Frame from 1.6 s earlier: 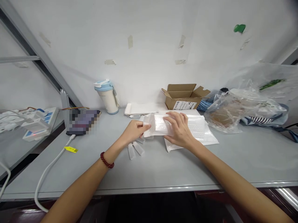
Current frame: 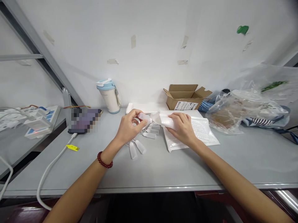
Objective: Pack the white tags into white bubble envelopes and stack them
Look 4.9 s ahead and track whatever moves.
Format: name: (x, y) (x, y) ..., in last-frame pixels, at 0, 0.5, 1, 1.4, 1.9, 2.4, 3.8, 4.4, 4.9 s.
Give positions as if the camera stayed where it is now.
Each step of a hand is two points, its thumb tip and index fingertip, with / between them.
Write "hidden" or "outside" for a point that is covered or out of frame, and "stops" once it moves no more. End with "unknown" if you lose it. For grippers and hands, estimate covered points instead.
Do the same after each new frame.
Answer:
white tag: (145, 118) (149, 118) (150, 119) (153, 121) hidden hidden hidden hidden hidden
white tag: (140, 147) (140, 147) (140, 147) (140, 147) (140, 147) (143, 147) (151, 124) (150, 123) hidden
left hand: (146, 120)/(144, 117) (151, 121)/(150, 119) (147, 118)/(149, 117) (152, 124)/(153, 121) (153, 127)/(157, 129) (144, 152)/(150, 148) (154, 125)/(154, 123) (151, 122)/(149, 122) (155, 123)/(155, 128)
right hand: (168, 125)/(168, 117) (167, 127)/(168, 118) (167, 126)/(168, 117) (167, 128)/(166, 119) (166, 129)/(165, 122) (169, 124)/(170, 117) (167, 128)/(166, 120) (167, 128)/(167, 120) (167, 131)/(164, 122)

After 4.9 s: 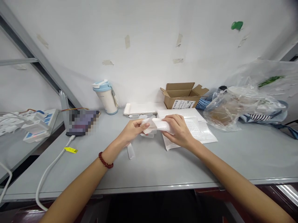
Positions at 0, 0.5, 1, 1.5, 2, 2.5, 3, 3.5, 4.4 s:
white tag: (131, 151) (131, 151) (131, 151) (131, 150) (132, 116) (146, 119) hidden hidden hidden
left hand: (151, 123)/(152, 127) (150, 124)/(152, 124) (152, 126)/(147, 127) (128, 155)/(133, 149) (139, 119)/(139, 116) (148, 124)/(148, 116) (144, 121)/(146, 119) (148, 125)/(146, 120) (147, 122)/(148, 127)
right hand: (164, 130)/(161, 121) (164, 130)/(162, 121) (162, 132)/(157, 123) (169, 125)/(165, 115) (170, 126)/(165, 117) (169, 126)/(165, 117) (170, 126)/(165, 117) (166, 128)/(162, 120) (170, 126)/(159, 120)

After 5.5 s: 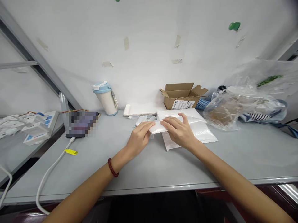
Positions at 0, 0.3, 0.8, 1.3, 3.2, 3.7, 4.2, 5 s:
white bubble envelope: (170, 125) (186, 119) (186, 112) (184, 113) (181, 110) stops
white bubble envelope: (142, 110) (142, 110) (142, 110) (143, 109) (132, 109) (134, 111) (139, 109) (154, 118)
left hand: (151, 130)/(157, 125) (159, 123)/(158, 127) (166, 115)/(165, 116) (145, 113)/(147, 111) (132, 114)/(135, 115) (135, 116)/(136, 116) (139, 118)/(141, 118) (137, 117)/(137, 114)
right hand: (170, 124)/(161, 124) (172, 121)/(166, 115) (174, 121)/(173, 115) (176, 120)/(171, 113) unknown

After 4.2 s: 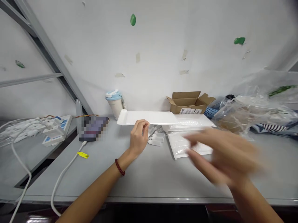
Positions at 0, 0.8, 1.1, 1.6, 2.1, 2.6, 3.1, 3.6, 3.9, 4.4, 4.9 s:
white bubble envelope: (148, 118) (161, 126) (172, 134) (172, 130) (175, 123) (175, 124) (176, 123) (176, 123) (176, 123) (175, 129) (177, 123)
white tag: (155, 143) (155, 143) (155, 143) (155, 143) (156, 144) (137, 124) (137, 125) (143, 129) (141, 121) (149, 127) hidden
left hand: (147, 126)/(149, 126) (145, 124)/(145, 121) (155, 129)/(155, 127) (151, 128)/(149, 130) (152, 148)/(151, 145) (143, 126)/(141, 125) (141, 126)/(141, 126) (142, 129)/(143, 133) (139, 120)/(139, 122) (149, 127)/(150, 127) (135, 118)/(138, 119)
right hand: (180, 148)/(177, 135) (173, 133)/(164, 121) (164, 145)/(162, 122) (166, 137)/(162, 126) (174, 128)/(169, 121) (172, 130)/(168, 121) (173, 128)/(170, 120) (172, 128)/(170, 121) (173, 128)/(171, 120) (170, 133)/(166, 124) (174, 128)/(172, 119)

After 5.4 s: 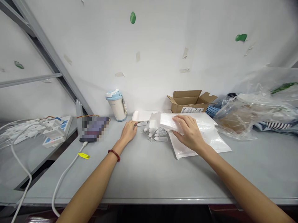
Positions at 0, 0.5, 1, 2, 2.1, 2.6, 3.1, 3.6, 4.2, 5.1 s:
white bubble envelope: (177, 123) (181, 122) (179, 128) (174, 135) (174, 136) (181, 129) (194, 127) (211, 121) (205, 135) (206, 138)
white tag: (142, 124) (137, 115) (152, 126) hidden hidden hidden hidden hidden hidden hidden
left hand: (136, 127)/(138, 125) (134, 118)/(135, 118) (150, 127)/(153, 128) (158, 137)/(156, 137) (158, 139)/(157, 137) (150, 121)/(153, 126) (155, 128)/(158, 123) (166, 136)/(167, 140) (176, 146)/(173, 134) (140, 124)/(141, 121)
right hand: (175, 129)/(172, 119) (177, 127)/(174, 118) (173, 133)/(168, 125) (167, 140)/(164, 129) (166, 142)/(162, 131) (179, 132)/(168, 122) (181, 130)/(171, 126) (185, 127)/(176, 127) (182, 126)/(183, 131) (179, 124)/(183, 131)

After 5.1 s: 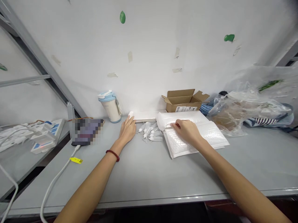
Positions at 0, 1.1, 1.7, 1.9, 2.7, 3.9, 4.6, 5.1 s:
white bubble envelope: (144, 116) (134, 110) (173, 118) (173, 120) (177, 130) (184, 125) (186, 124) (179, 126)
white tag: hidden hidden hidden hidden hidden (140, 120) (142, 123) (150, 124)
left hand: (135, 125)/(137, 121) (117, 116)/(114, 109) (153, 136)/(158, 128) (150, 131)/(154, 130) (155, 132)/(153, 137) (137, 121)/(138, 122) (143, 125)/(143, 123) (148, 126)/(148, 126)
right hand: (173, 123)/(177, 130) (174, 122)/(175, 125) (178, 121)/(173, 115) (175, 123)/(172, 125) (164, 142)/(160, 121) (170, 128)/(169, 117) (171, 123)/(175, 112) (167, 130)/(167, 119)

